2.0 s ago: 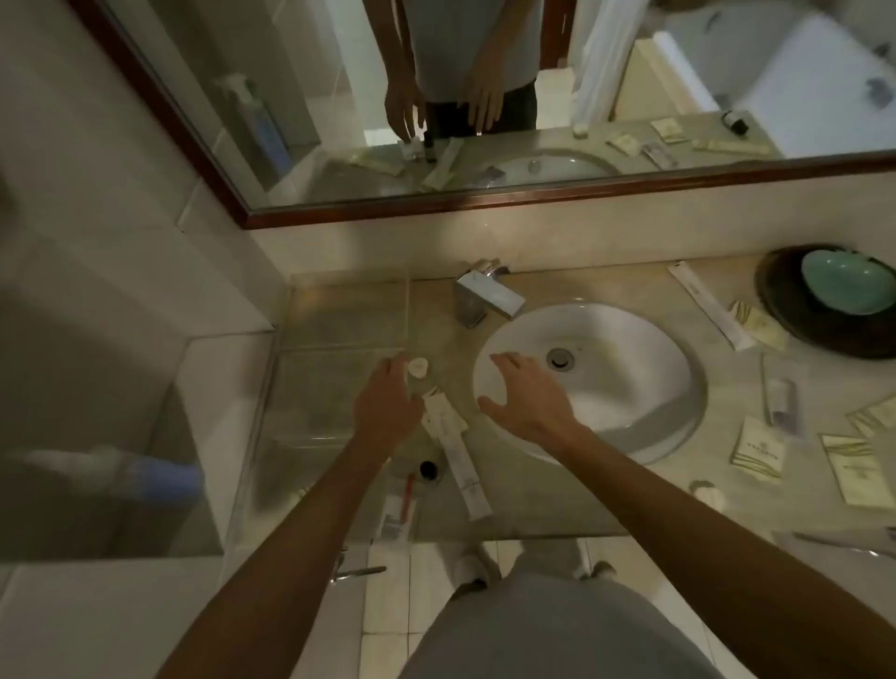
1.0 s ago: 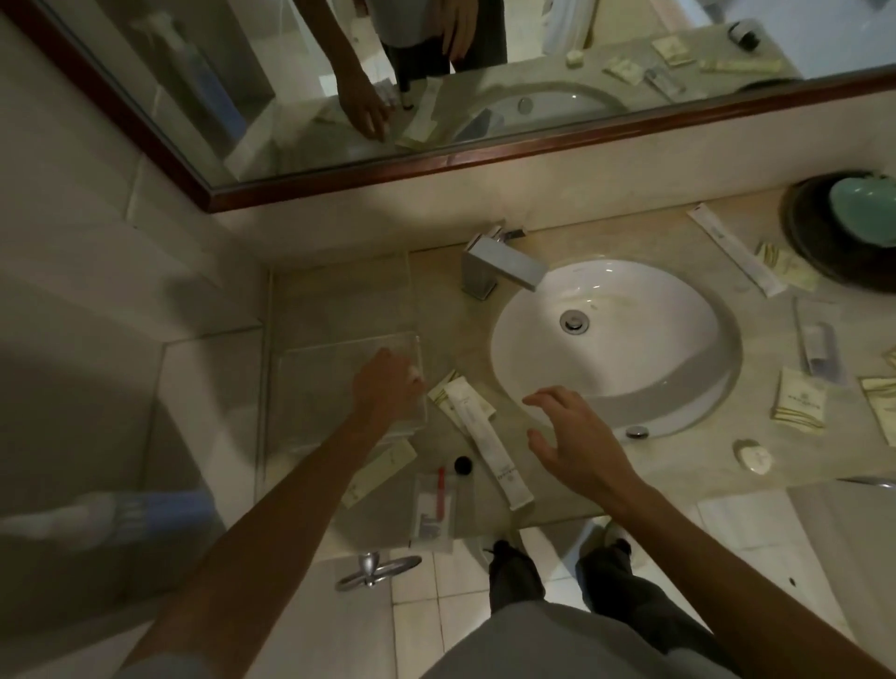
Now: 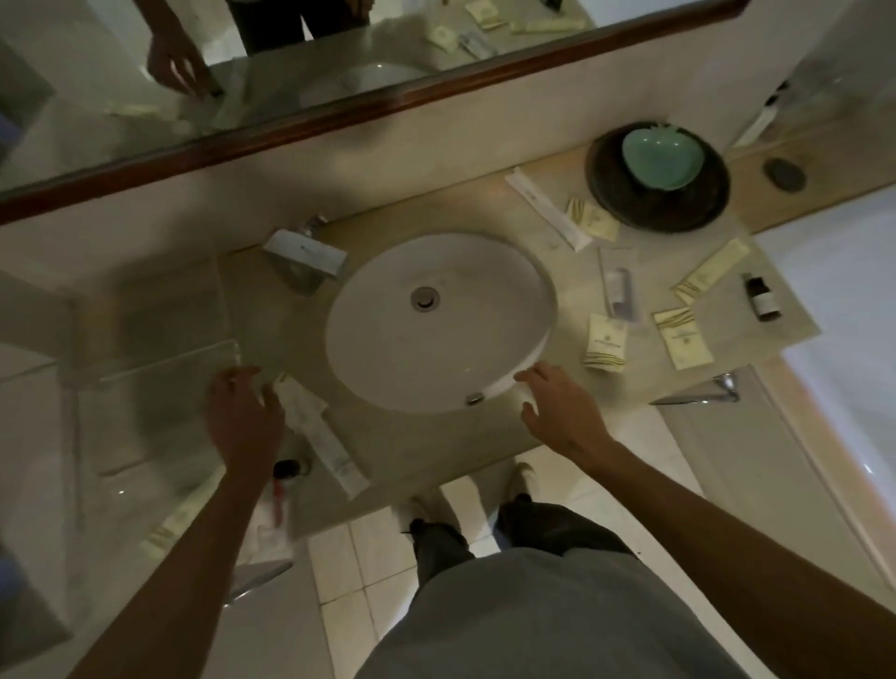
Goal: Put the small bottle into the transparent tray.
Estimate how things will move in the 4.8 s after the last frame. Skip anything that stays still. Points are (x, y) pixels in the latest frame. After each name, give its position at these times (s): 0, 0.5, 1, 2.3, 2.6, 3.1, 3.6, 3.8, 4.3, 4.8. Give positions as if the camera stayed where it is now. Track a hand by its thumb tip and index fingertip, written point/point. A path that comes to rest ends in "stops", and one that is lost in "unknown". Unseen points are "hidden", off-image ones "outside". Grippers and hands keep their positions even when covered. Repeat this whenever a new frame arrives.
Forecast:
small white heart-shaped soap: (559, 405) (558, 406) (467, 416) hidden (233, 395) stops
small dark bottle with white label: (288, 469) (288, 469) (288, 469) (288, 469) (296, 469) (214, 361) (226, 369) (231, 374) (213, 374) (213, 374)
long yellow packet: (182, 515) (182, 515) (182, 515) (182, 515) (182, 515) (182, 515) (182, 515) (182, 515) (179, 495) (108, 463)
left hand: (264, 392)/(253, 376) (464, 387)/(462, 360) (373, 411)/(381, 387) (216, 431)/(211, 408) (298, 483)/(306, 444) (207, 375)/(209, 348) (212, 382)/(223, 359) (214, 389)/(227, 365) (206, 515)/(192, 494) (102, 483)/(117, 466)
right hand: (524, 405)/(517, 376) (564, 417)/(568, 406) (457, 423)/(464, 399) (216, 394)/(213, 377) (260, 385)/(259, 374) (298, 414)/(292, 399) (310, 426)/(304, 411) (312, 432)/(308, 418) (275, 432)/(266, 421) (289, 429)/(279, 418)

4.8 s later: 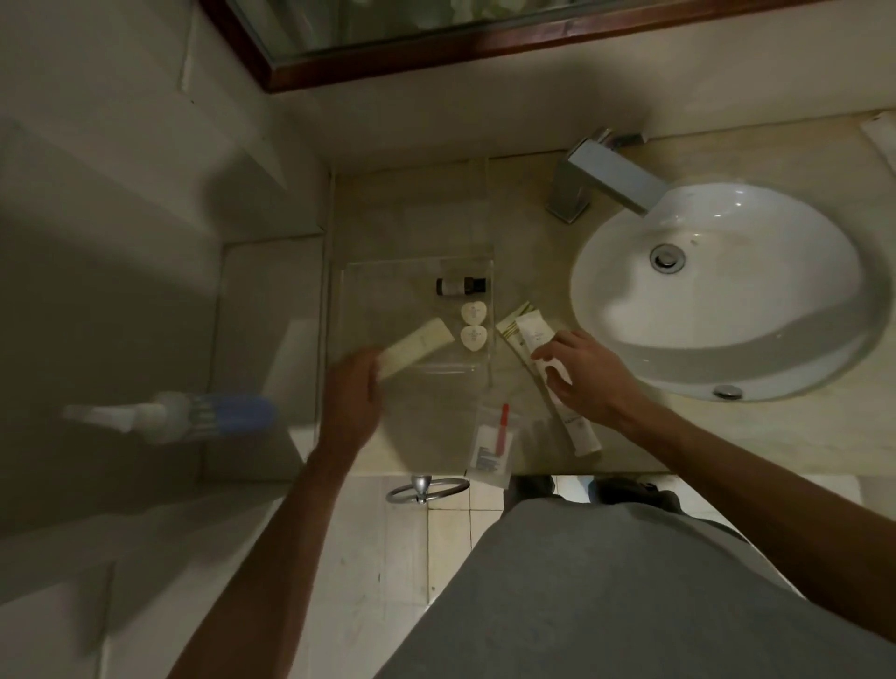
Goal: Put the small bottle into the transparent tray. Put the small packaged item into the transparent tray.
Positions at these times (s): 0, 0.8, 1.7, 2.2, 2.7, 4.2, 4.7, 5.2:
small dark bottle with white label: hidden hidden outside outside (853, 282) (498, 313) (457, 291) (464, 293)
razor in clear wrapper: outside outside outside outside (768, 250) (406, 288) (388, 293) (388, 293)
left hand: (372, 365)/(382, 352) (439, 333)/(443, 301) outside outside (774, 293)/(761, 266) (388, 304)/(386, 278) (458, 306)/(455, 281) (459, 302)/(460, 293)
right hand: (548, 369)/(535, 353) (615, 353)/(606, 334) outside outside (822, 312)/(828, 271) (503, 326)/(496, 299) (466, 310)/(486, 281) (512, 333)/(506, 315)

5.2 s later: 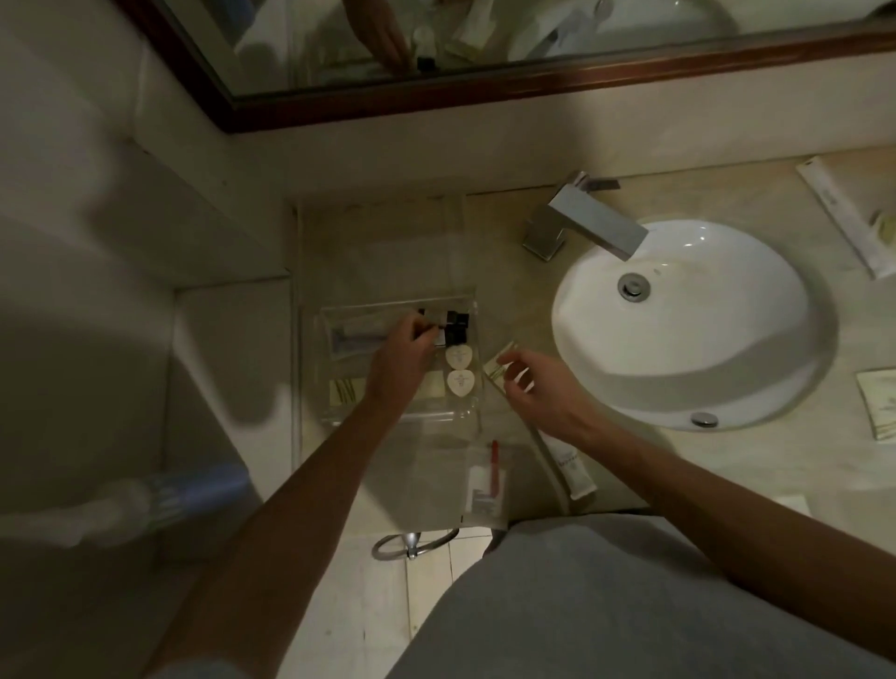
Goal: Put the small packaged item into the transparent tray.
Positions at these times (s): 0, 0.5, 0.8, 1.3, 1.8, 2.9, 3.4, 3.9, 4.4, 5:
long yellow packet: outside outside outside outside outside outside (810, 305) (493, 344) (392, 365) (416, 368)
small yellow striped sachet: (879, 403) (879, 403) (879, 403) (879, 403) (879, 403) (892, 409) (783, 377) (485, 390) (372, 391) (344, 379)
long white packet: (847, 217) (847, 217) (847, 217) (847, 217) (843, 220) (847, 267) stops
left hand: (444, 346)/(443, 336) (486, 378)/(489, 342) (600, 392)/(617, 355) (895, 380)/outside (870, 256)/(890, 242) (893, 409)/(874, 371) (777, 385)/(770, 368) (473, 371)/(480, 363) (357, 378)/(365, 373) (323, 370)/(322, 363)
right hand: (505, 381)/(497, 362) (561, 385)/(553, 349) (654, 393)/(645, 360) outside outside outside (847, 307)/(826, 299) (521, 345)/(507, 335) (416, 364)/(394, 346) (456, 367)/(441, 353)

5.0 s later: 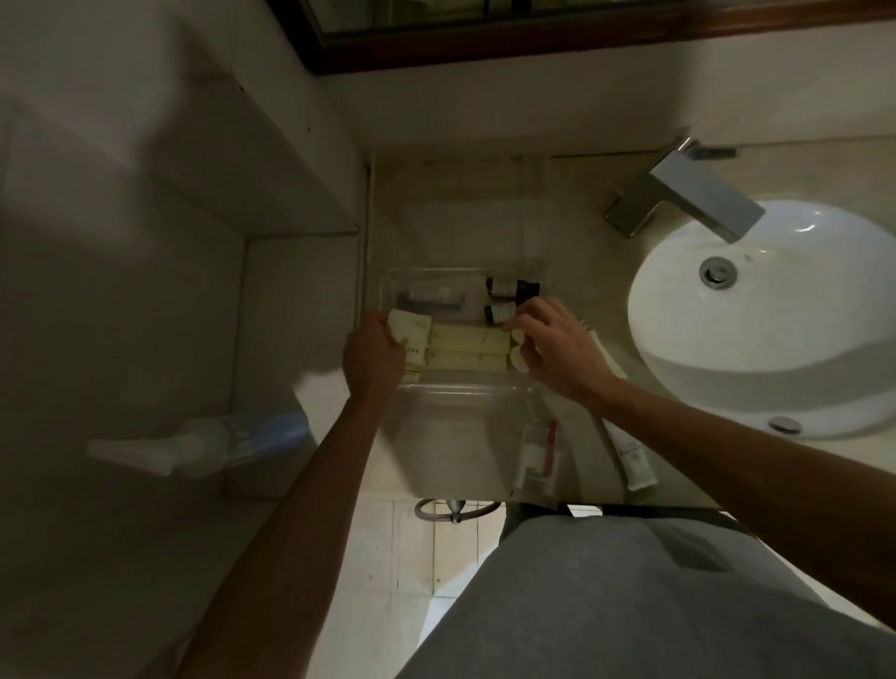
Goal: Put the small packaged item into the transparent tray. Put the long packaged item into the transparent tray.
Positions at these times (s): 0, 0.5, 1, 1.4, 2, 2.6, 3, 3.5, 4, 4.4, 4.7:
small yellow striped sachet: (407, 343) (414, 344) (428, 349) stops
small yellow striped sachet: (578, 352) (578, 352) (578, 352) (578, 352) (578, 352) (578, 352) (578, 352) (578, 352) (581, 349) (608, 374) (612, 379)
clear packet with red strip: (538, 458) (538, 458) (535, 438) (530, 427) (463, 315) (464, 297) (439, 297) stops
long white packet: (622, 427) (622, 427) (622, 427) (622, 427) (622, 427) (622, 427) (622, 427) (626, 434) (583, 464) stops
left hand: (387, 332)/(386, 325) (469, 358)/(467, 336) (553, 443)/(520, 422) (519, 415)/(524, 417) (454, 320)/(456, 320) (455, 316)/(458, 296) (533, 370)/(546, 339) (620, 452)/(635, 430) (610, 397)/(622, 349) (582, 383)/(604, 352) (590, 372)/(611, 341)
right hand: (524, 343)/(509, 326) (563, 353)/(549, 341) (577, 413)/(557, 394) (570, 422)/(548, 406) (574, 394)/(552, 371) (566, 377)/(552, 350) (659, 370)/(631, 341) (689, 380)/(664, 358) (666, 379)/(647, 357) (684, 389)/(667, 367) (677, 395)/(661, 374)

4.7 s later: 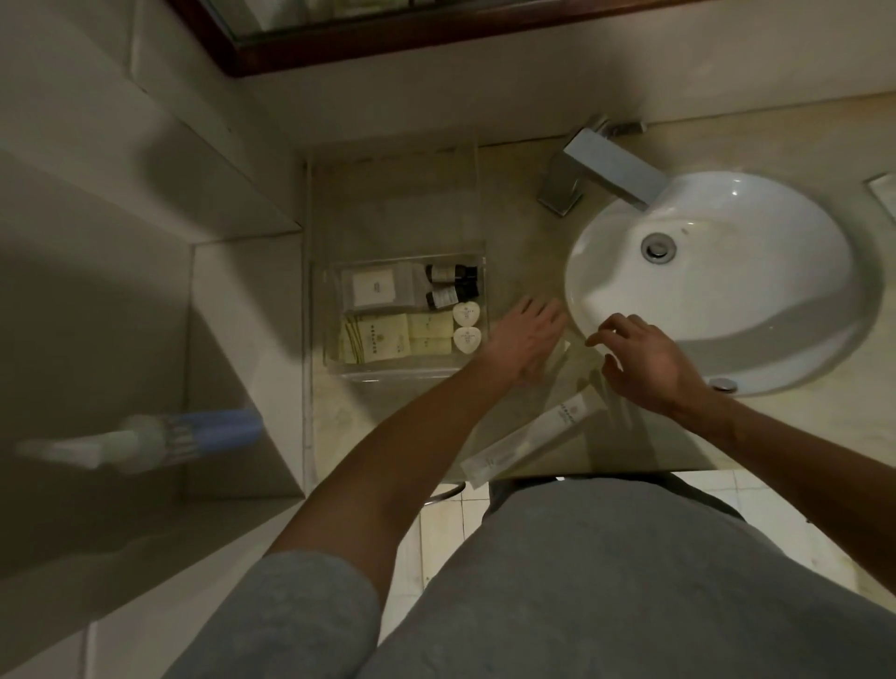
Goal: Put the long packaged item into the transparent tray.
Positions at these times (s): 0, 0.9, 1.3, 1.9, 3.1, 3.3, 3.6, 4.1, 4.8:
small yellow striped sachet: (552, 353) (374, 334) (363, 337) stops
larger yellow striped sachet: hidden hidden outside outside outside outside outside (866, 381) (440, 326)
small yellow striped sachet: hidden hidden outside outside outside outside outside (735, 366) (439, 322)
left hand: (532, 349)/(550, 318) (400, 368)/(406, 326) (591, 341)/(588, 290) outside outside outside outside (828, 390)/(843, 343) (432, 354)/(431, 297)
right hand: (611, 362)/(596, 344) (529, 374)/(512, 357) (625, 339)/(630, 302) outside outside outside outside outside (546, 346)/(542, 322)

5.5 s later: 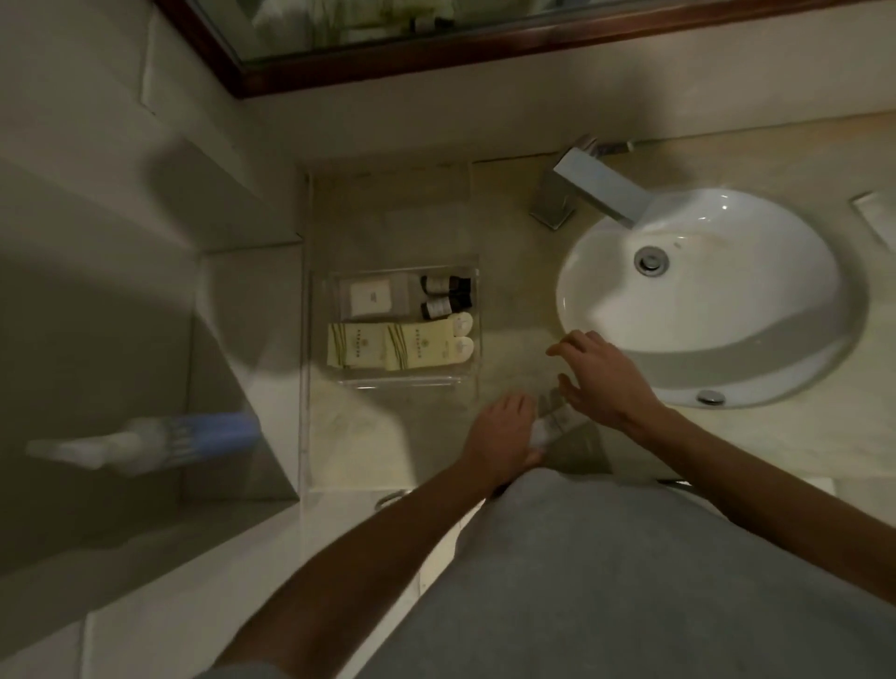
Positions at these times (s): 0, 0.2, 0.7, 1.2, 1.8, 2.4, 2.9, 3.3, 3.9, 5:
long white packet: (539, 434) (520, 415) (464, 373) (396, 336) stops
long white packet: (878, 218) (878, 218) (878, 218) (878, 218) (878, 218) (855, 258) (529, 318) (397, 344) (409, 351) (408, 352)
left hand: (546, 447)/(527, 410) (526, 432)/(526, 412) (464, 393)/(471, 372) (399, 354)/(400, 340) (645, 338)/(655, 274) (791, 319)/(806, 257) (546, 341)/(561, 304) (408, 367)/(409, 341) (406, 356)/(398, 317) (323, 326)/(330, 342)
right hand: (560, 377)/(550, 350) (578, 375)/(569, 347) (568, 379)/(561, 352) (563, 384)/(558, 358) (768, 307)/(778, 280) outside (593, 341)/(595, 305) (498, 387)/(500, 340) (441, 371)/(436, 316) (475, 328)/(477, 347)

